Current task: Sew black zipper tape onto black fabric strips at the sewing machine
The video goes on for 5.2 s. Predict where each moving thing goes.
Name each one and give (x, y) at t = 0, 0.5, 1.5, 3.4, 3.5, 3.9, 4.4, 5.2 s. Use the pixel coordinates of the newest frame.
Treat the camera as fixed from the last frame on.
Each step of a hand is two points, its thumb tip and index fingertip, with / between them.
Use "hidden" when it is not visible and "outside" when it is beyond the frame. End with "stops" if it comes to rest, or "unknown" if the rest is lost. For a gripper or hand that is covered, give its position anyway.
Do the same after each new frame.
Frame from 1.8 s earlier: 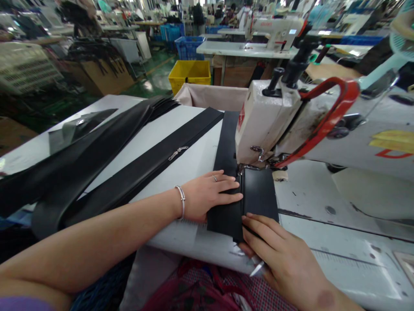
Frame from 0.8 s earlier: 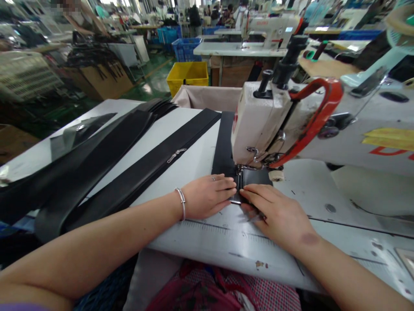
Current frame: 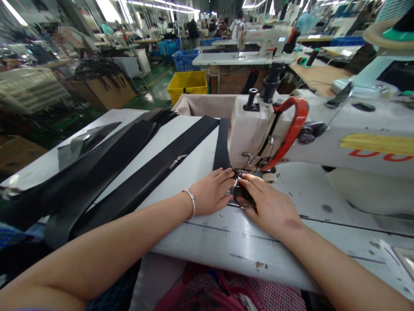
black fabric panel with sewn zipper: (223, 149) (221, 144) (226, 162) stops
black strip with zipper tape: (158, 171) (158, 171) (228, 222) (263, 225) (263, 225) (257, 239) (260, 233) (261, 241)
plain black fabric strip: hidden hidden hidden hidden (123, 139) (217, 289) outside (223, 241)
metal thread snips: (245, 200) (242, 200) (236, 260) hidden hidden (258, 232) (253, 227) (258, 234)
left hand: (233, 197)/(236, 183) (232, 198)/(236, 184) (214, 241)/(213, 206) unknown
right hand: (244, 199)/(241, 180) (244, 200)/(240, 181) (237, 250)/(231, 233) (254, 253)/(248, 232) (246, 265)/(248, 234) (258, 227)/(256, 204) (252, 220)/(248, 197) (250, 222)/(245, 205)

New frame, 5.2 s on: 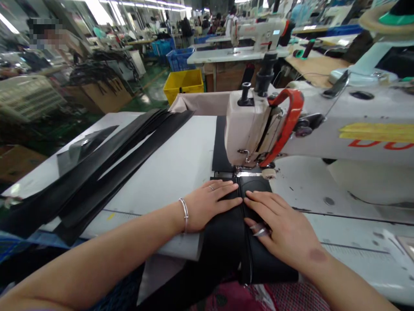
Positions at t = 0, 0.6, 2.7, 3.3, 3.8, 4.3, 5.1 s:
black fabric panel with sewn zipper: (221, 147) (221, 147) hidden (167, 265) outside hidden outside
black strip with zipper tape: (264, 238) (264, 233) hidden (244, 248) stops
metal thread snips: (260, 231) (259, 225) hidden hidden outside (199, 283) (274, 283)

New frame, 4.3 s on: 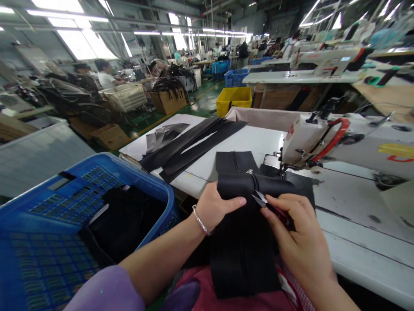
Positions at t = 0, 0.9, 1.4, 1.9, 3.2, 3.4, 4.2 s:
black fabric panel with sewn zipper: (246, 212) (248, 216) (251, 219) (234, 184) (245, 195) (244, 195) (226, 225)
metal thread snips: (267, 204) (310, 226) (318, 234) (307, 183) (262, 211) (261, 211) (271, 216)
left hand: (248, 201)/(244, 187) (242, 202)/(238, 188) (216, 193)/(213, 176) unknown
right hand: (269, 213)/(268, 201) (288, 225)/(292, 213) (289, 231)/(288, 227) (292, 184)/(272, 175) (263, 220)/(265, 212) (263, 218)/(264, 213) (252, 220)/(252, 219)

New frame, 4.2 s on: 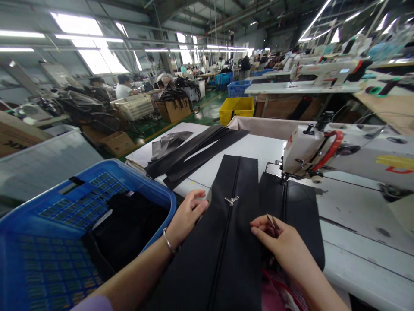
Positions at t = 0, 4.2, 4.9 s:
black strip with zipper tape: (303, 216) (306, 235) (313, 256)
plain black fabric strip: (271, 199) hidden (265, 247)
metal thread snips: (272, 225) (309, 302) outside
right hand: (253, 229)/(254, 228) (308, 288)/(293, 270) outside/(286, 301)

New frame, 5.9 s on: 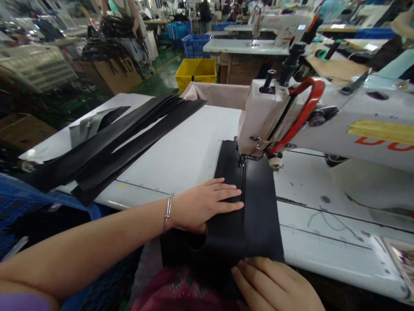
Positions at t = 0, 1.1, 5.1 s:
plain black fabric strip: (225, 225) (225, 205) (228, 184)
left hand: (212, 226)/(243, 207) (225, 205)/(246, 184) (214, 261)/(244, 226)

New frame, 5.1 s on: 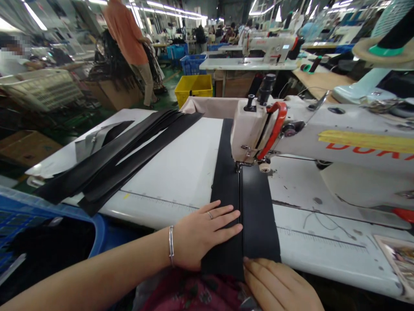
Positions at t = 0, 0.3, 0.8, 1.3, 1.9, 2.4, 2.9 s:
black strip with zipper tape: hidden (255, 193) (253, 185) (252, 177) (251, 173) (251, 170) (251, 166)
plain black fabric strip: (225, 190) (225, 180) (225, 169) (225, 157) (225, 153) (226, 150) (226, 144)
metal thread snips: hidden (247, 279) (248, 248) (247, 217) (249, 199) (248, 195) (247, 189)
left hand: (215, 265)/(242, 229) (230, 258)/(243, 235) (231, 222)/(242, 213) (233, 195)/(241, 189) (231, 191)/(237, 186) (235, 186)/(238, 183) (234, 184)/(238, 177)

